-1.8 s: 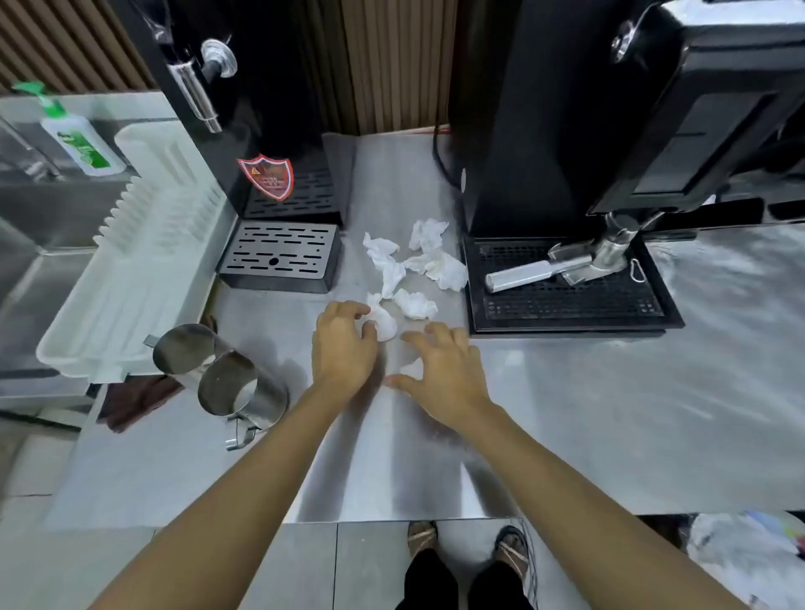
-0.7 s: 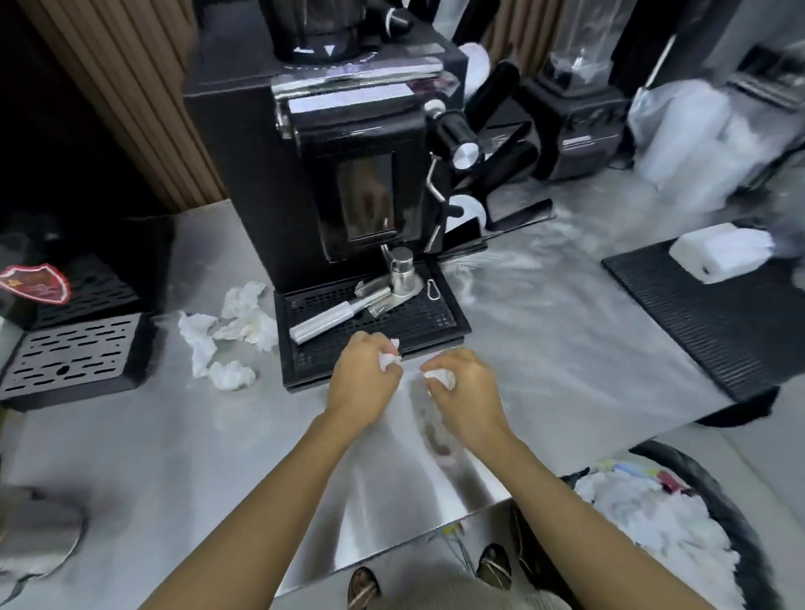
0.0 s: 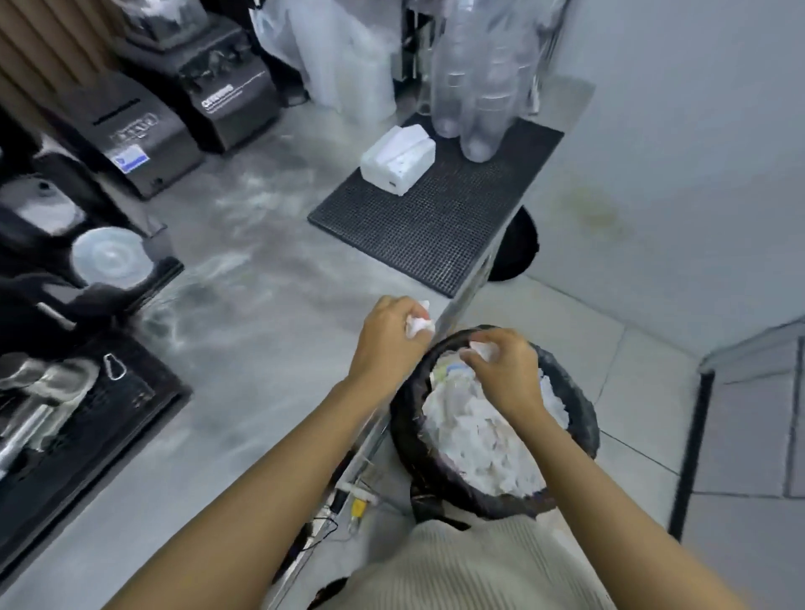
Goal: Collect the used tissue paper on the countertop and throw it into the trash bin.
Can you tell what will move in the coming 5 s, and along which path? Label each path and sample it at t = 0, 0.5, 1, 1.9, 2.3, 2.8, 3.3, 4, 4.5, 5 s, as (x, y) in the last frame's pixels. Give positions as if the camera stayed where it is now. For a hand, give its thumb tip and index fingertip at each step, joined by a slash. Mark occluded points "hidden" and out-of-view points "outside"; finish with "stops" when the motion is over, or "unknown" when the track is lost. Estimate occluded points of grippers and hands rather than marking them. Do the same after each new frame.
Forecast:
crumpled white tissue: (419, 323) (502, 347) hidden hidden hidden hidden hidden hidden hidden hidden
crumpled white tissue: outside outside outside outside outside outside outside (81, 511) (310, 363) (512, 381)
crumpled white tissue: outside outside outside outside outside outside outside outside (216, 347) (428, 306)
left hand: (425, 330)/(428, 318) (521, 349)/(510, 333) (403, 349)/(405, 340) outside outside outside outside outside (217, 361)/(218, 357) (431, 317)/(434, 307)
right hand: (464, 351)/(467, 339) (549, 364)/(555, 350) (457, 355)/(452, 349) outside outside outside outside (85, 523)/(42, 529) (307, 375)/(287, 363) (498, 384)/(502, 364)

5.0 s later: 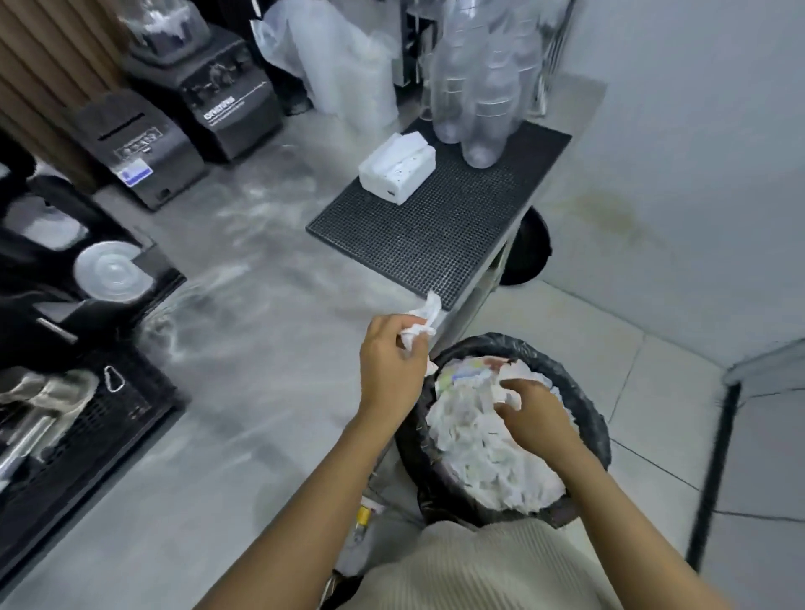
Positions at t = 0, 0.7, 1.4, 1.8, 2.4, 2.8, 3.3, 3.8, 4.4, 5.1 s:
crumpled white tissue: outside outside outside outside outside outside outside outside outside (309, 301)
crumpled white tissue: outside outside outside outside outside outside outside outside (66, 503) (373, 320)
left hand: (422, 334)/(426, 323) (440, 385)/(446, 373) (119, 526)/(123, 509) outside outside outside outside outside outside (310, 301)/(314, 292)
right hand: (496, 401)/(501, 380) (484, 374)/(480, 366) (196, 486)/(180, 487) (33, 599)/outside outside outside outside outside (86, 505)/(61, 512) (381, 335)/(369, 319)

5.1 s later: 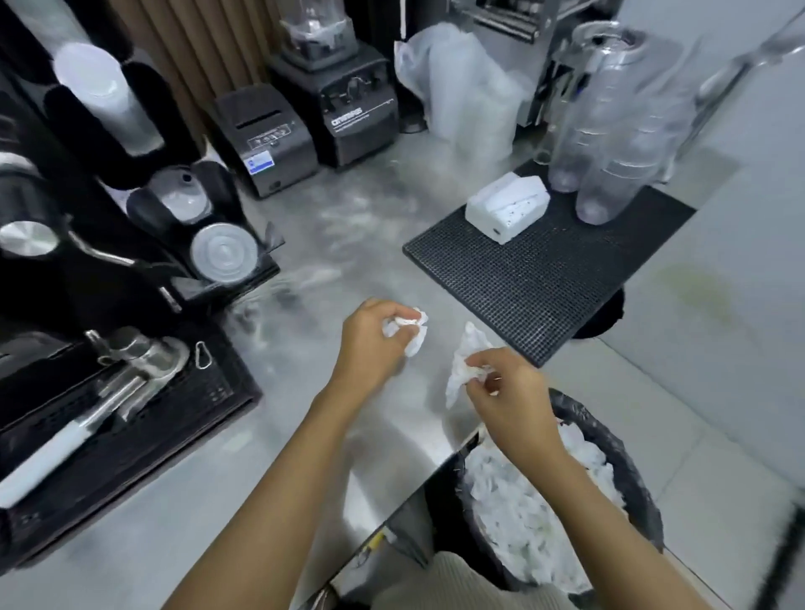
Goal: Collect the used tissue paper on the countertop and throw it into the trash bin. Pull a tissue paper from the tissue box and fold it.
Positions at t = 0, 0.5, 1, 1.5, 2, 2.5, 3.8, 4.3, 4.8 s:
crumpled white tissue: (410, 330) (553, 376) hidden hidden hidden hidden hidden hidden hidden
crumpled white tissue: (467, 362) (593, 452) hidden hidden hidden hidden hidden hidden hidden
fresh white tissue sheet: (513, 195) (513, 195) (513, 195) (513, 195) (509, 199) (506, 131) (303, 377) (139, 512) outside
left hand: (410, 330)/(418, 322) (560, 374)/(569, 366) (592, 382)/(592, 371) (499, 240)/(506, 229) (519, 200)/(496, 177) (485, 109)/(491, 116) (283, 371)/(304, 366) (66, 534)/(102, 516) outside
right hand: (475, 381)/(465, 361) (588, 482)/(590, 448) (642, 375)/(643, 359) (503, 229)/(558, 197) (492, 217)/(550, 178) (487, 216)/(545, 182) (327, 342)/(291, 371) (163, 454)/(108, 508) outside

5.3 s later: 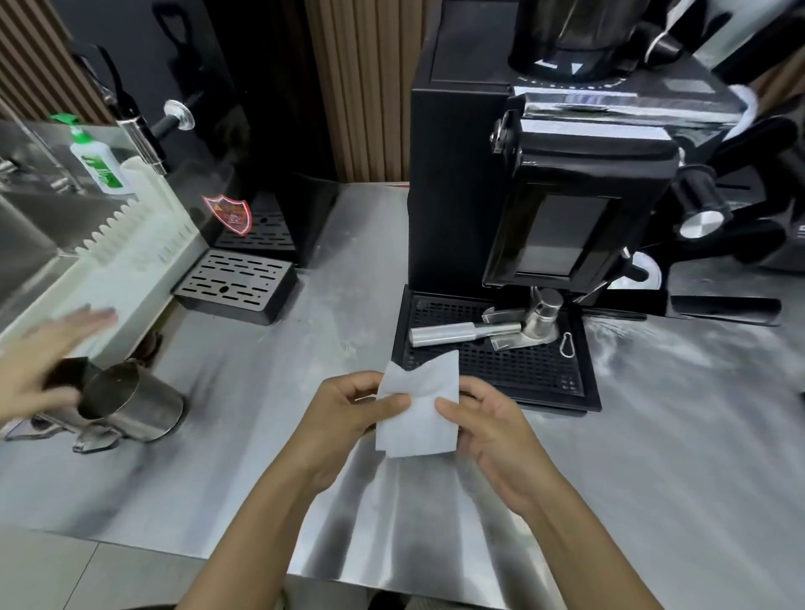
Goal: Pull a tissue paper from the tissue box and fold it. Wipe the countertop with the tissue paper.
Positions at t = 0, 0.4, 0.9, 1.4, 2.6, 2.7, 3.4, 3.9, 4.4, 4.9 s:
fresh white tissue sheet: (418, 406) (411, 393) (384, 377) (318, 318) (363, 294) (370, 320) (387, 320) (383, 337) (374, 328) (337, 316)
left hand: (405, 402)/(412, 388) (381, 355)/(401, 358) (395, 380)/(394, 374) (322, 335)/(325, 343) (347, 306)/(363, 302) (351, 331)/(368, 325) (364, 327)/(387, 323) (370, 343)/(389, 340) (355, 336)/(372, 328) (313, 332)/(334, 318)
right hand: (440, 403)/(430, 386) (441, 405)/(425, 389) (413, 379)/(411, 374) (392, 350)/(382, 345) (390, 334)/(403, 312) (393, 335)/(403, 313) (397, 336)/(403, 315) (398, 337)/(403, 319) stops

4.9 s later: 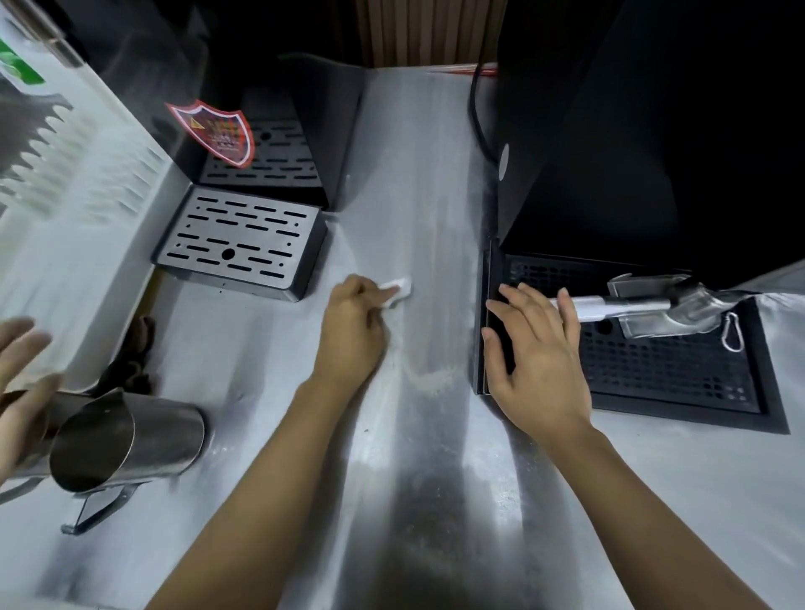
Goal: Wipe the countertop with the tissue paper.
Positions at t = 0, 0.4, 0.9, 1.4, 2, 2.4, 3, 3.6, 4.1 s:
fresh white tissue sheet: (395, 291) (376, 285) (344, 329) (317, 364) (359, 380) (426, 300) (442, 363) (384, 369) (400, 441)
left hand: (362, 314)/(389, 290) (347, 303)/(365, 289) (318, 355)/(340, 334) (293, 397)/(312, 376) (336, 421)/(352, 388) (391, 327)/(414, 301) (416, 382)/(437, 368) (358, 395)/(379, 370) (375, 479)/(395, 448)
right hand: (495, 329)/(495, 303) (495, 331)/(494, 304) (493, 338)/(487, 327) (488, 340)/(491, 349) (503, 347)/(507, 352) (512, 345)/(512, 346) (515, 342)/(514, 341) (525, 381)/(519, 360) (543, 442)/(538, 379)

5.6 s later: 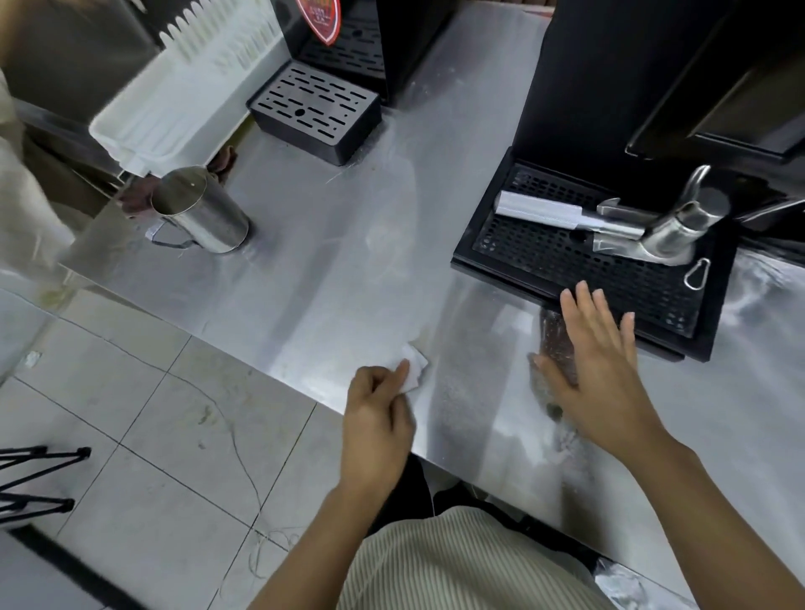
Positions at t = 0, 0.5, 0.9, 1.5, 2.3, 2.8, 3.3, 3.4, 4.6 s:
fresh white tissue sheet: (411, 366) (415, 371) (349, 328) (367, 302) (493, 349) (482, 300) (477, 283) (502, 297) (571, 328)
left hand: (392, 392)/(405, 363) (406, 403)/(412, 370) (342, 358)/(349, 333) (358, 328)/(367, 303) (475, 369)/(493, 347) (469, 321)/(485, 295) (465, 299)/(476, 297) (487, 309)/(499, 304) (556, 332)/(568, 336)
right hand: (536, 352)/(565, 289) (543, 357)/(565, 290) (551, 358)/(566, 288) (561, 356)/(568, 287) (564, 352)/(567, 288) (569, 351)/(568, 288) (567, 346)/(567, 288) (566, 346)/(564, 288) (626, 354)/(639, 306)

